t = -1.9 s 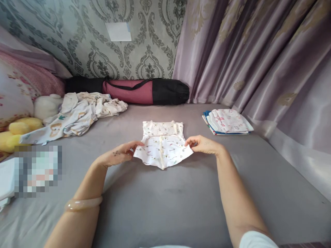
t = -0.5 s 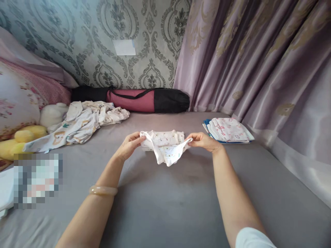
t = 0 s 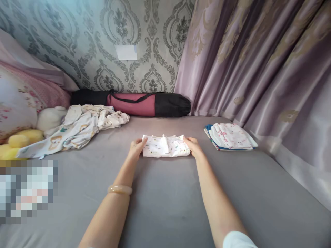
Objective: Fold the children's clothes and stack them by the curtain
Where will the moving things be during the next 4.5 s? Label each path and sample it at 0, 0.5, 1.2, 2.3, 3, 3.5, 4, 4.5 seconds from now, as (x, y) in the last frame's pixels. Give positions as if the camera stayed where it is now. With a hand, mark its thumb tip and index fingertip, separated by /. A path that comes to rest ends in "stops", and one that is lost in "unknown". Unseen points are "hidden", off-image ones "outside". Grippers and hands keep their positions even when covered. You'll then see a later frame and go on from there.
left hand: (149, 137)/(147, 141) (148, 136)/(147, 138) (144, 139)/(141, 142) (149, 139)/(146, 141) (143, 139)/(142, 137) (162, 146)/(159, 139) (157, 145)/(150, 137) (168, 148)/(165, 141)
right hand: (181, 137)/(181, 140) (185, 136)/(183, 137) (187, 139)/(187, 144) (182, 139)/(183, 141) (187, 140)/(186, 139) (167, 145)/(165, 138) (173, 141)/(173, 136) (174, 139)/(171, 138)

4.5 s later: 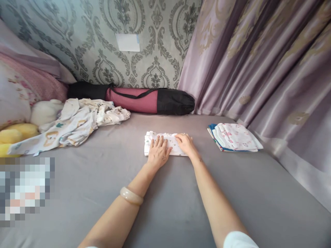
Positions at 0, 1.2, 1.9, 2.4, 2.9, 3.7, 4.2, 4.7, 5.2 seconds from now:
white baby garment with tiny print: (168, 144) (168, 144) (169, 144) (167, 144) (167, 144) (167, 144) (167, 144) (173, 138) (176, 146)
left hand: (170, 147)/(168, 140) (164, 143)/(157, 135) (154, 139)/(148, 134) (145, 139)/(146, 139) (165, 144)/(162, 135) (147, 138)/(143, 139) (150, 143)/(147, 145) (154, 137)/(150, 137) (158, 141)/(158, 142)
right hand: (177, 138)/(174, 137) (168, 134)/(167, 135) (189, 139)/(190, 138) (188, 138)/(187, 139) (172, 142)/(172, 135) (193, 139)/(191, 142) (184, 145)/(186, 148) (191, 139)/(193, 137) unknown

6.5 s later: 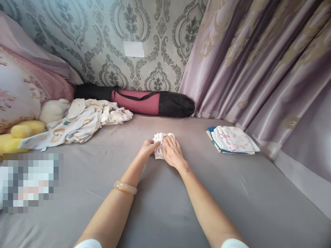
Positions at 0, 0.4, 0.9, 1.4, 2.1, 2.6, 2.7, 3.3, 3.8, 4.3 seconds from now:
white baby garment with tiny print: (163, 145) (165, 145) (166, 146) (166, 146) (170, 147) (169, 146) (169, 146) (180, 148) (191, 148) (255, 154)

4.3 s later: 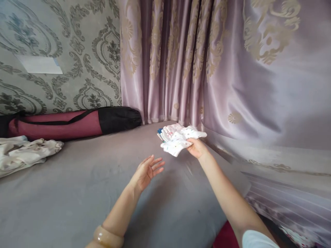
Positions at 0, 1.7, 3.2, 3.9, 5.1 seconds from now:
white baby garment with tiny print: (180, 140) (176, 133) (176, 128) (180, 132) (177, 132)
left hand: (155, 157)/(154, 157) (147, 158)/(146, 157) (147, 159)/(146, 158) (147, 159)/(147, 158) (149, 166)/(150, 162)
right hand: (186, 141)/(187, 130) (187, 130)/(190, 125) (176, 124)/(173, 123) (167, 127)/(173, 124) (163, 135)/(164, 128)

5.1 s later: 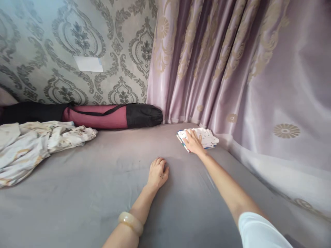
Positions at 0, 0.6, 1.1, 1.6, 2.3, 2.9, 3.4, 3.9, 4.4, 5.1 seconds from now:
white lion-print long-sleeve shirt: (21, 153) (21, 153) (21, 153) (7, 158) (55, 160) (92, 162) (113, 169) (120, 171) (133, 148) (141, 127)
left hand: (168, 168)/(169, 165) (147, 169)/(151, 166) (56, 162)/(63, 158) (31, 165)/(26, 160) unknown
right hand: (185, 138)/(186, 131) (152, 157)/(150, 151) (135, 167)/(135, 162) (136, 167)/(135, 161) (136, 168)/(135, 162) (131, 168)/(130, 160) (129, 168)/(128, 163) (134, 167)/(128, 159) (154, 127)/(154, 128) (167, 109)/(166, 109)

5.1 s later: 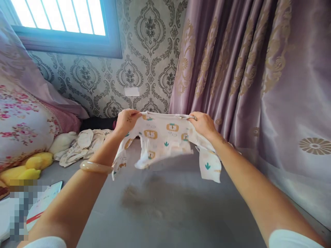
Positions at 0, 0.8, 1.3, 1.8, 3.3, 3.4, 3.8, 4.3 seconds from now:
white lion-print long-sleeve shirt: (164, 136) (162, 130) (162, 136) (164, 146) (165, 127) (165, 142) (163, 139) (164, 129)
left hand: (142, 116)/(140, 118) (144, 114)/(144, 115) (141, 116)/(143, 114) (144, 119)/(142, 121) (144, 110)/(143, 111) (146, 119)/(145, 121) (144, 116)/(143, 117) (141, 106)/(141, 104)
right hand: (188, 121)/(187, 121) (185, 122)/(185, 121) (185, 119)/(185, 118) (188, 122)/(187, 122) (187, 115)/(187, 113) (185, 123)/(185, 122) (189, 123)/(189, 121) (190, 111)/(189, 110)

